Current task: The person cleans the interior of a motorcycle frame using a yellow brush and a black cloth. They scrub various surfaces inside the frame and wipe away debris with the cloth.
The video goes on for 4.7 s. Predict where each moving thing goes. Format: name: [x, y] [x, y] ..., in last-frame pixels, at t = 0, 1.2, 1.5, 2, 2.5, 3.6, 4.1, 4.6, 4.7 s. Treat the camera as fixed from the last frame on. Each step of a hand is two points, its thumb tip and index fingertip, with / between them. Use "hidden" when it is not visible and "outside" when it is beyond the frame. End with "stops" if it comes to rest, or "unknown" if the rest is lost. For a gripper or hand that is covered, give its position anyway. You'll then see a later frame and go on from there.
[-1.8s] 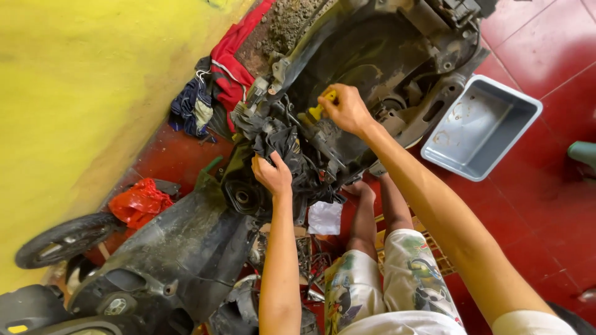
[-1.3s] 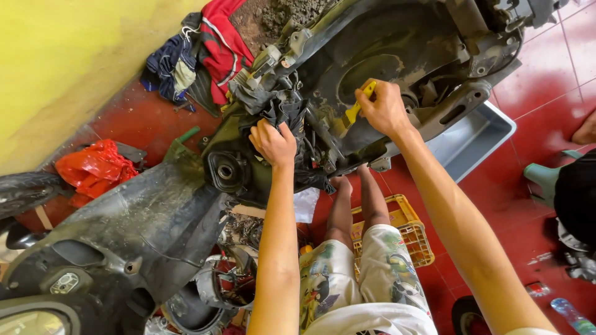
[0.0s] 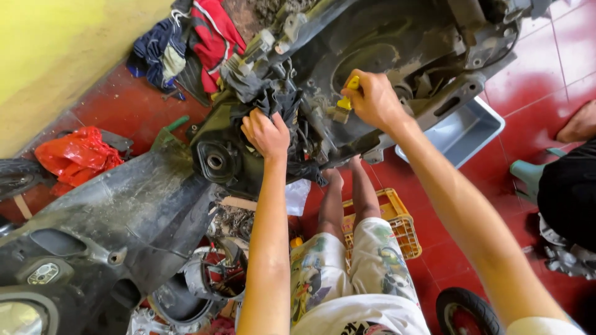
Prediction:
yellow paintbrush: [346, 99] [338, 79] [350, 47] [390, 41] [329, 69] [291, 83] [265, 130] [248, 134] [247, 132]
black cloth with yellow print: [277, 116] [274, 111] [273, 105] [268, 107] [267, 106] [262, 200] [247, 218] [222, 249] [228, 241]
left hand: [271, 107]/[266, 115] [274, 109]/[266, 113] [274, 109]/[265, 113] [273, 107]/[269, 116] [272, 107]/[269, 115] [238, 279]/[226, 273] unknown
right hand: [343, 89]/[346, 88] [346, 49]/[345, 55] [361, 50]/[355, 42] [400, 53]/[392, 45] [346, 77]/[337, 87] [316, 86]/[314, 73] [277, 124]/[279, 118] [253, 117]/[261, 97] [255, 112]/[263, 96]

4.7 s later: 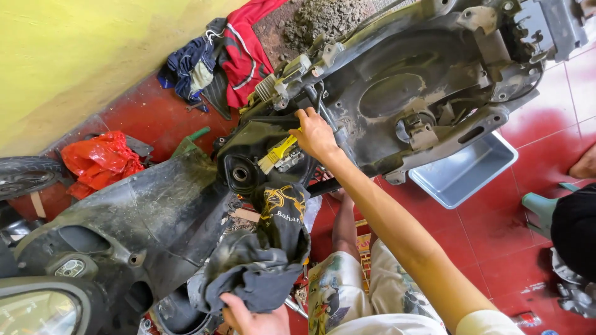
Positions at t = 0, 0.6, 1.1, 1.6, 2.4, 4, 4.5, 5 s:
black cloth with yellow print: [263, 251] [378, 184] [392, 118] [355, 146] [341, 137] [367, 161] [363, 151] [368, 152]
left hand: [254, 285]/[226, 290] [380, 207]/[380, 192] [386, 195]/[368, 179] [395, 192]/[389, 188] [294, 113]/[282, 106] [319, 37]/[314, 38] [319, 38]/[309, 26] unknown
right hand: [291, 131]/[299, 116] [457, 157]/[456, 159] [424, 72]/[427, 61] [351, 104]/[334, 93] [338, 117]/[320, 103] [364, 149]/[359, 145] [372, 141]/[367, 134] [373, 144]/[372, 143]

